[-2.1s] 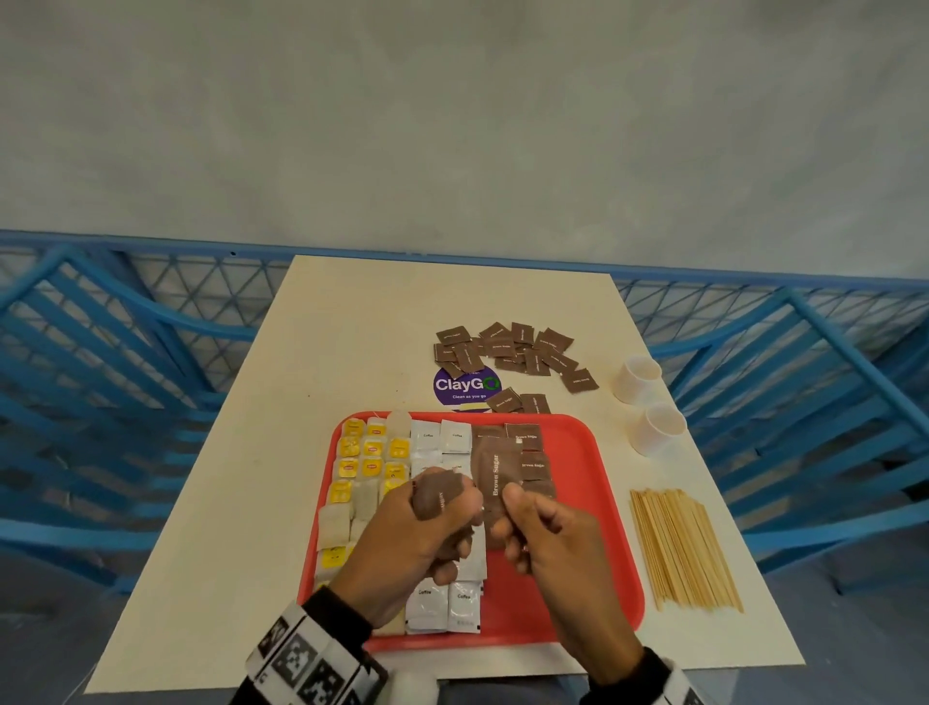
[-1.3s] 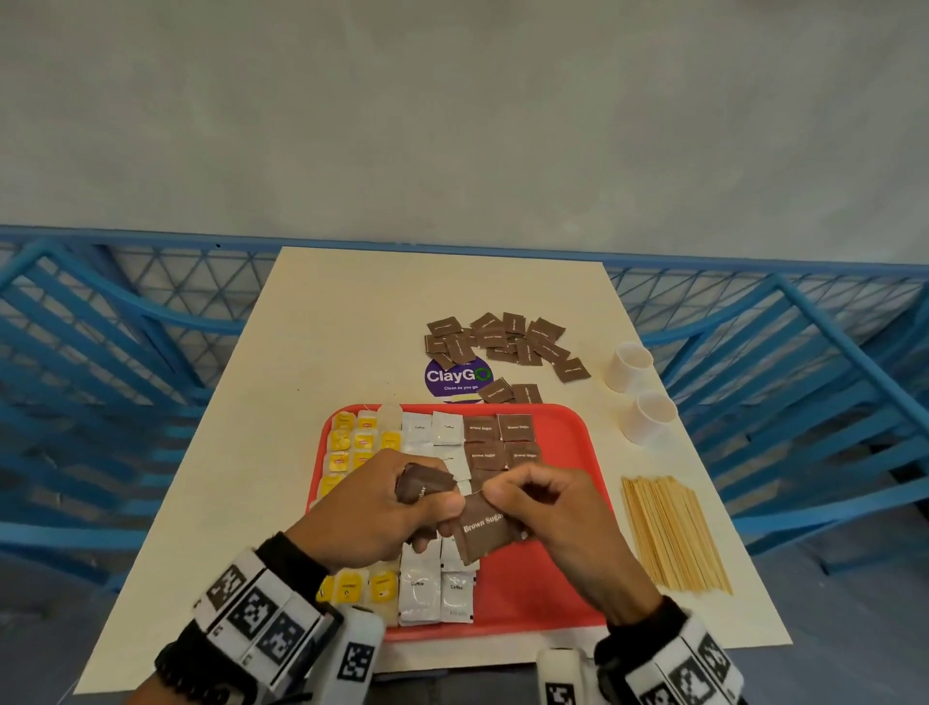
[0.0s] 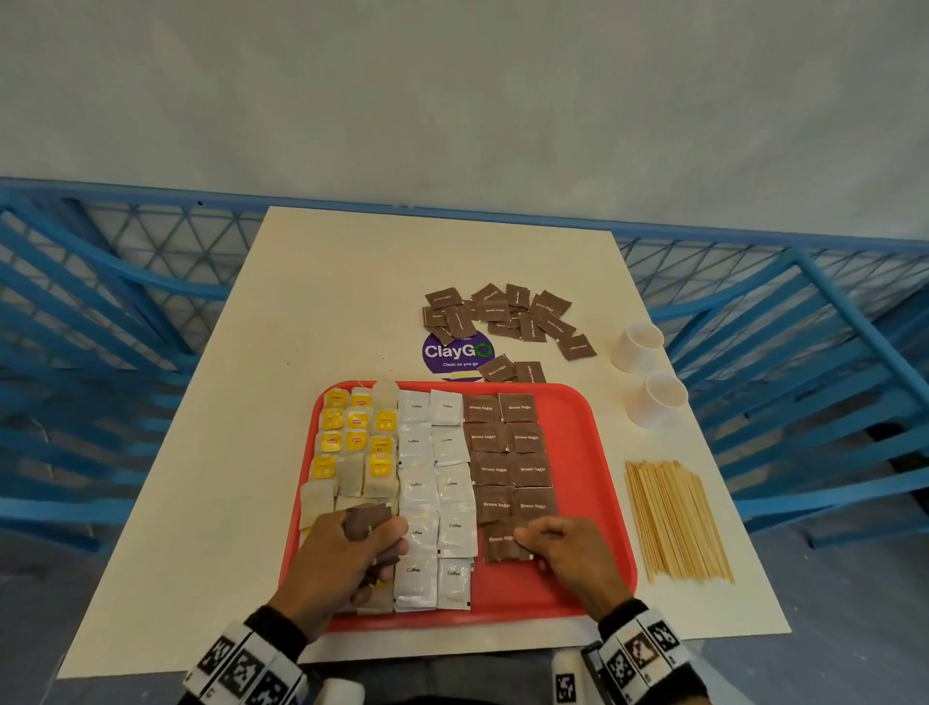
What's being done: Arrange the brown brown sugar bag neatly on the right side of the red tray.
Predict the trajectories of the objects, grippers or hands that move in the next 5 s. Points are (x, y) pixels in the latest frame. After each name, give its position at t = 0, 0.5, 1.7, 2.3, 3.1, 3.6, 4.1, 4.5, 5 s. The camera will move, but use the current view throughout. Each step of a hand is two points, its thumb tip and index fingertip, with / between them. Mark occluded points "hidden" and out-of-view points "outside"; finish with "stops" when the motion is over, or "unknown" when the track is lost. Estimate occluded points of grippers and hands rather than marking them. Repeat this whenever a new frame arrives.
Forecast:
small stack of brown sugar packets: (370, 526) (376, 528) (429, 495) (428, 489) (442, 512) (452, 528) (451, 533) (434, 540) (428, 523)
brown sugar packet: hidden hidden (512, 506) (549, 482) (535, 543) stops
brown sugar packet: hidden hidden hidden hidden hidden (458, 525) (467, 516) (484, 506) (488, 506)
left hand: (404, 522)/(398, 545) (412, 522)/(414, 538) (489, 500)/(482, 517) (472, 486)/(471, 510) (487, 561)/(504, 549) (454, 437)/(511, 512) (479, 433)/(513, 498) (467, 477)/(480, 510) (477, 496)/(475, 538)
right hand: (516, 534)/(522, 546) (512, 539)/(531, 546) (538, 477)/(521, 491) (572, 481)/(569, 492) (544, 540)/(553, 540) (485, 507)/(482, 492) (474, 490)/(493, 489) (500, 504)/(516, 523) (521, 476)/(516, 511)

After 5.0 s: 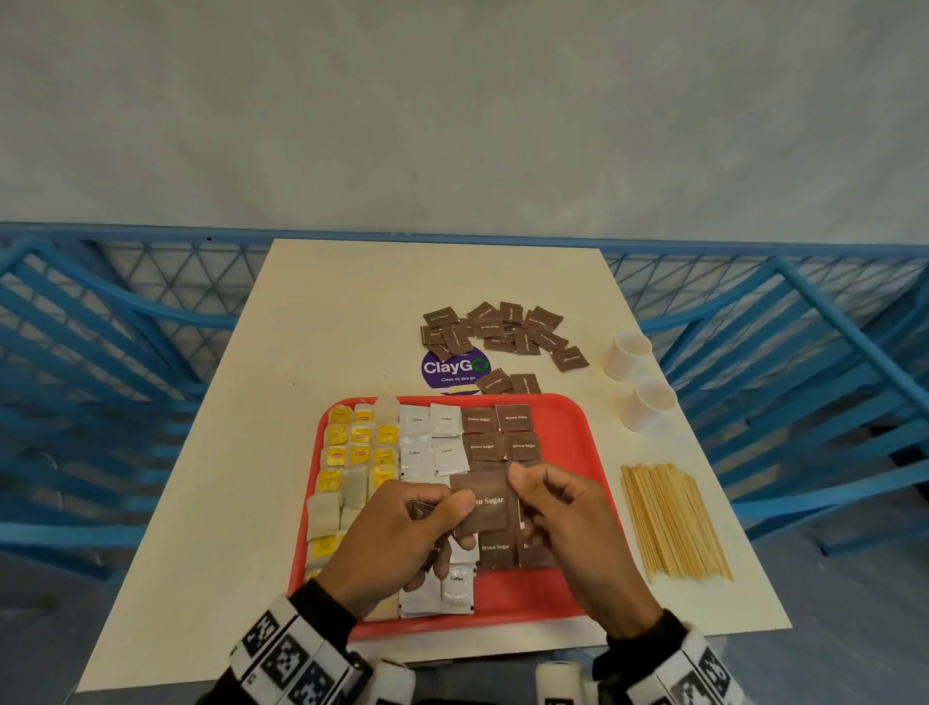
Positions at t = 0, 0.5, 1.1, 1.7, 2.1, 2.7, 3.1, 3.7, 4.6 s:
small stack of brown sugar packets: (427, 520) (401, 536) (397, 547) (426, 549) (451, 531) (437, 526) (471, 531) (415, 566) hidden
brown sugar packet: (482, 500) (512, 566) (502, 585) stops
brown sugar packet: hidden hidden hidden (431, 548) (488, 522) (485, 517) (519, 529) (547, 581) (535, 580)
left hand: (471, 493)/(472, 533) (439, 524)/(442, 552) (436, 533)/(436, 563) (445, 542)/(473, 518) (484, 493)/(472, 520) (472, 483)/(455, 517) (506, 491)/(489, 528) (434, 522)/(425, 562) (446, 484)/(450, 528)
right hand: (512, 472)/(510, 507) (520, 563)/(535, 572) (512, 587)/(535, 601) (516, 533)/(532, 556) (493, 511)/(502, 512) (503, 522)/(510, 558) (535, 507)/(532, 512) (558, 564)/(579, 568) (489, 493)/(487, 522)

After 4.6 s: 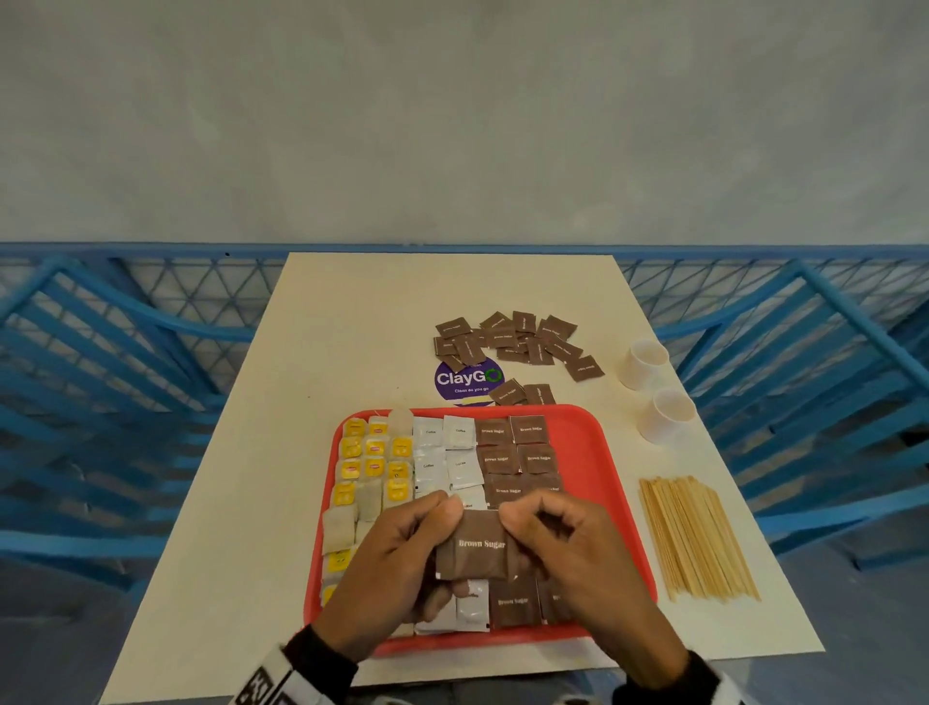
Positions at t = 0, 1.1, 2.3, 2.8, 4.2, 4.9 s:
brown sugar packet: (479, 544) (482, 527) (493, 432) stops
brown sugar packet: hidden hidden (420, 557) (447, 531) (480, 492) (533, 432)
left hand: (460, 502)/(464, 546) (450, 503)/(440, 553) (405, 501)/(453, 507) (422, 479)/(436, 535) (452, 477)/(450, 523) (484, 451)/(463, 460)
right hand: (503, 511)/(501, 541) (499, 520)/(498, 539) (423, 545)/(428, 564) (455, 516)/(479, 550) (483, 483)/(477, 499) (550, 417)/(560, 433)

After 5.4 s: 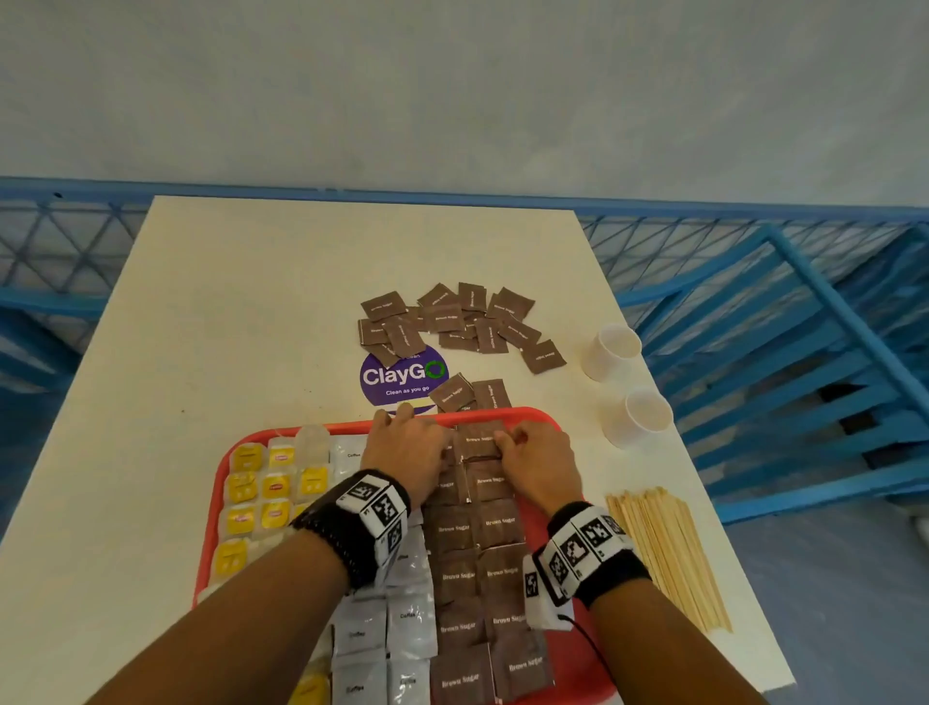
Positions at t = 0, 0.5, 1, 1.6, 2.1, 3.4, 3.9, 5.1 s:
bunch of brown sugar packets: (421, 329) (418, 328) (421, 350) (410, 350) (390, 339) (368, 353) hidden (353, 664)
left hand: (449, 457)/(451, 439) (378, 336)/(370, 341) (399, 357)/(383, 334) (409, 365)/(387, 353) (391, 344)/(392, 335) (375, 328)/(384, 324) (380, 363)/(356, 355) (346, 521)/(453, 562)
right hand: (501, 430)/(505, 452) (463, 340)/(466, 321) (441, 374)/(452, 334) (428, 367)/(437, 362) (402, 330)/(404, 339) (388, 317)/(382, 323) (383, 345)/(413, 323) (350, 679)/(327, 659)

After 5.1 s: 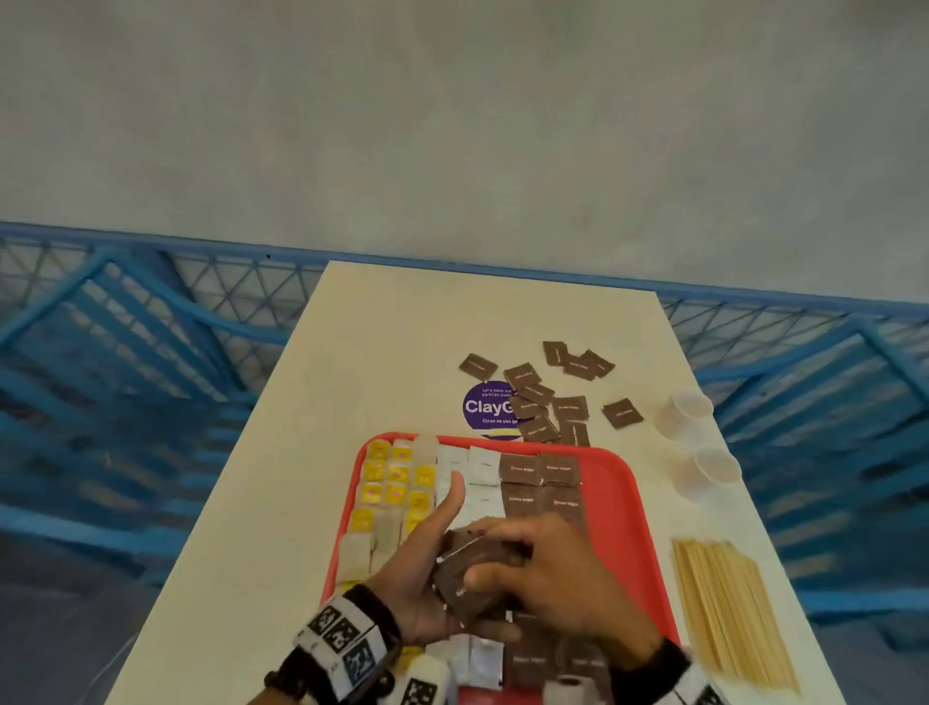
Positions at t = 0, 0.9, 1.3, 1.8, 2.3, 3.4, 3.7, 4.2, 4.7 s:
bunch of brown sugar packets: (472, 574) (477, 664) (464, 650) (469, 659) (422, 613) (450, 568) (448, 595) (436, 603) (444, 604)
brown sugar packet: hidden (529, 619) (532, 634) (530, 640) (526, 497) stops
brown sugar packet: hidden hidden hidden hidden hidden (497, 612) (494, 589) (507, 571) (510, 580)
left hand: (473, 480)/(539, 536) (512, 596)/(535, 615) (506, 608)/(496, 639) (512, 638)/(491, 665) (462, 597)/(456, 622) (495, 568)/(493, 552) (489, 543)/(506, 565) (473, 556)/(475, 573) (498, 589)/(480, 602)
right hand: (470, 581)/(458, 561) (515, 631)/(518, 625) (554, 650)/(569, 654) (575, 600)/(557, 629) (542, 494)/(541, 504) (516, 586)/(517, 591) (505, 596)/(511, 612) (527, 577)/(537, 584) (526, 582)/(523, 590)

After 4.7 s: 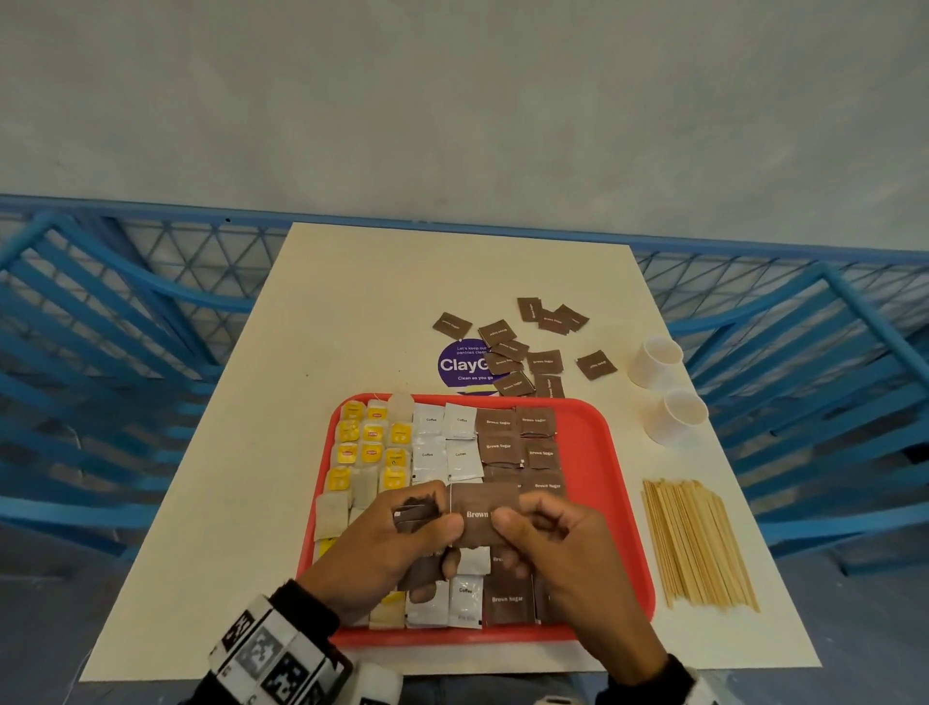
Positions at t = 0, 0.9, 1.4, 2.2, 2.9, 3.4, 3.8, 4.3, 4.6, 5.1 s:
bunch of brown sugar packets: (418, 541) (414, 543) (422, 542) (432, 544) (417, 544) (394, 562) (392, 556) (436, 521) (453, 565) (455, 576)
brown sugar packet: (483, 515) (548, 451) stops
brown sugar packet: hidden hidden (428, 547) (493, 536) (479, 535) (517, 477) (501, 480) stops
brown sugar packet: hidden hidden hidden hidden hidden hidden hidden (472, 548) (512, 557) (509, 547)
left hand: (470, 522)/(454, 537) (452, 520)/(447, 551) (454, 513)/(462, 523) (473, 507)/(466, 537) (464, 507)/(448, 534) (426, 523)/(426, 551) (419, 512)/(425, 531) (476, 532)/(474, 516) (501, 571)/(482, 565) (485, 540)/(483, 568)
right hand: (498, 515)/(496, 524) (557, 439)/(562, 452) (566, 444)/(557, 457) (518, 509)/(517, 550) (516, 565)/(514, 560) (534, 472)/(534, 482) (517, 483)/(521, 489) (477, 515)/(478, 524) (512, 512)/(509, 540) (544, 492)/(545, 528)

